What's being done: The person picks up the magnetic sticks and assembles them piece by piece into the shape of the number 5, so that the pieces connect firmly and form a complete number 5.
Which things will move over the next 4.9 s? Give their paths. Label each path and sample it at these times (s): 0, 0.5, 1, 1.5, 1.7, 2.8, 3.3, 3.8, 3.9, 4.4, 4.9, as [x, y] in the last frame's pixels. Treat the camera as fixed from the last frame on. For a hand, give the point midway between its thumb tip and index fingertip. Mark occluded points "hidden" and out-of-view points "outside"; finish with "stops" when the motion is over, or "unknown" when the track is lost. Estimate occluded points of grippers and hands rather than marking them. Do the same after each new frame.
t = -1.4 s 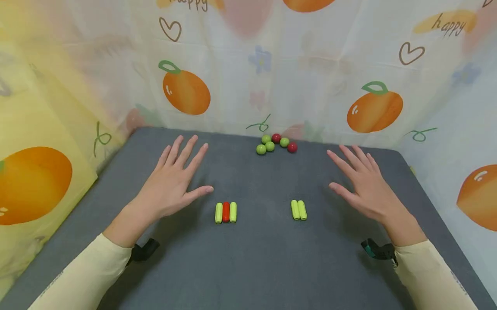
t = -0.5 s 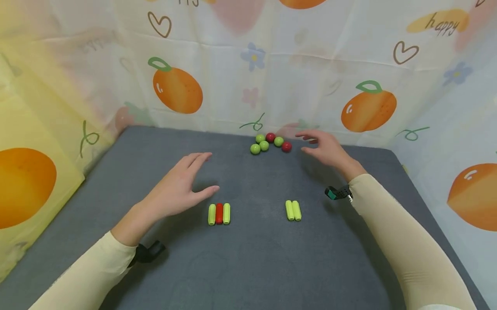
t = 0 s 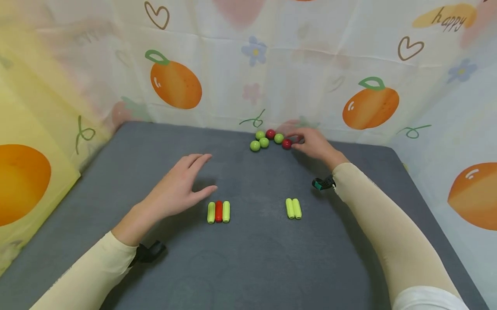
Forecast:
red magnetic ball: [287, 145] [287, 147] [287, 156] [281, 165] stops
lime green magnetic stick: [226, 211] [226, 211] [226, 211] [226, 211] [226, 211] [238, 210] [243, 198] [253, 172] [253, 168] [259, 162] [262, 163]
left hand: [209, 172] [207, 169] [210, 176] [211, 192] [211, 204] [229, 220] [233, 202] [246, 176] [247, 172] [253, 165] [256, 165]
right hand: [285, 142] [281, 147] [281, 156] [277, 166] stops

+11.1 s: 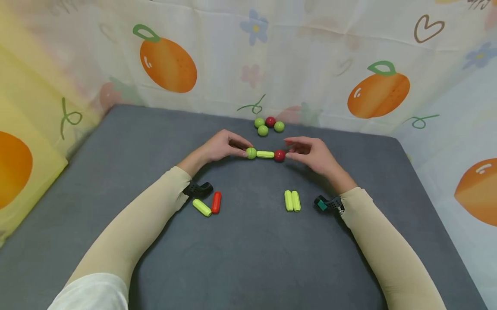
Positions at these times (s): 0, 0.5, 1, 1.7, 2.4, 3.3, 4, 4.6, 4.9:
lime green magnetic stick: [296, 201] [296, 201] [296, 201] [296, 200] [287, 180] [268, 166] [254, 162] stops

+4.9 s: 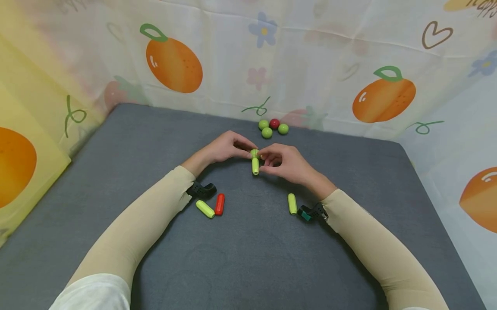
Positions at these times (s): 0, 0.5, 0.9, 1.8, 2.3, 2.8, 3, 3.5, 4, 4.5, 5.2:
green magnetic ball: [266, 133] [266, 133] [266, 133] [266, 136] [266, 138] [265, 139] [267, 139] [272, 138] [279, 145] [275, 158] [264, 181]
right hand: [255, 163] [267, 141] [273, 124] [262, 135] [262, 137] [262, 138] [263, 138] [269, 138] [275, 145] [272, 158] [262, 181]

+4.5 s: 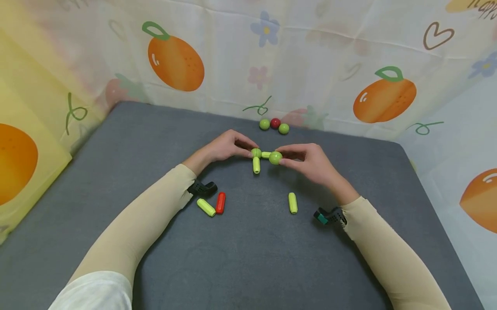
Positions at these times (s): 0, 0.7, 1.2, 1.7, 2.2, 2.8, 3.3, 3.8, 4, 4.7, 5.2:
green magnetic ball: [276, 158] [265, 180] [259, 180] stops
left hand: [251, 152] [251, 152] [251, 152] [251, 152] [251, 152] [251, 153] [251, 152] [251, 152] [248, 146] [250, 171] [254, 179]
right hand: [273, 157] [263, 180] [258, 180] [256, 179] [252, 181] [253, 182] [249, 181] [250, 180] [260, 170] [291, 194] [286, 198]

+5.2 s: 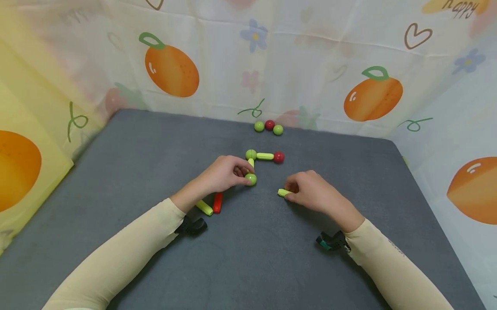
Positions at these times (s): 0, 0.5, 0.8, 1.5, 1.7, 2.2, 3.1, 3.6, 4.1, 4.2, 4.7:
lime green magnetic stick: [285, 193] [279, 187] [273, 180] [267, 180] stops
right hand: [281, 196] [273, 188] [268, 182] [262, 181] [260, 181] [258, 181] [274, 161] [281, 133] [273, 127] stops

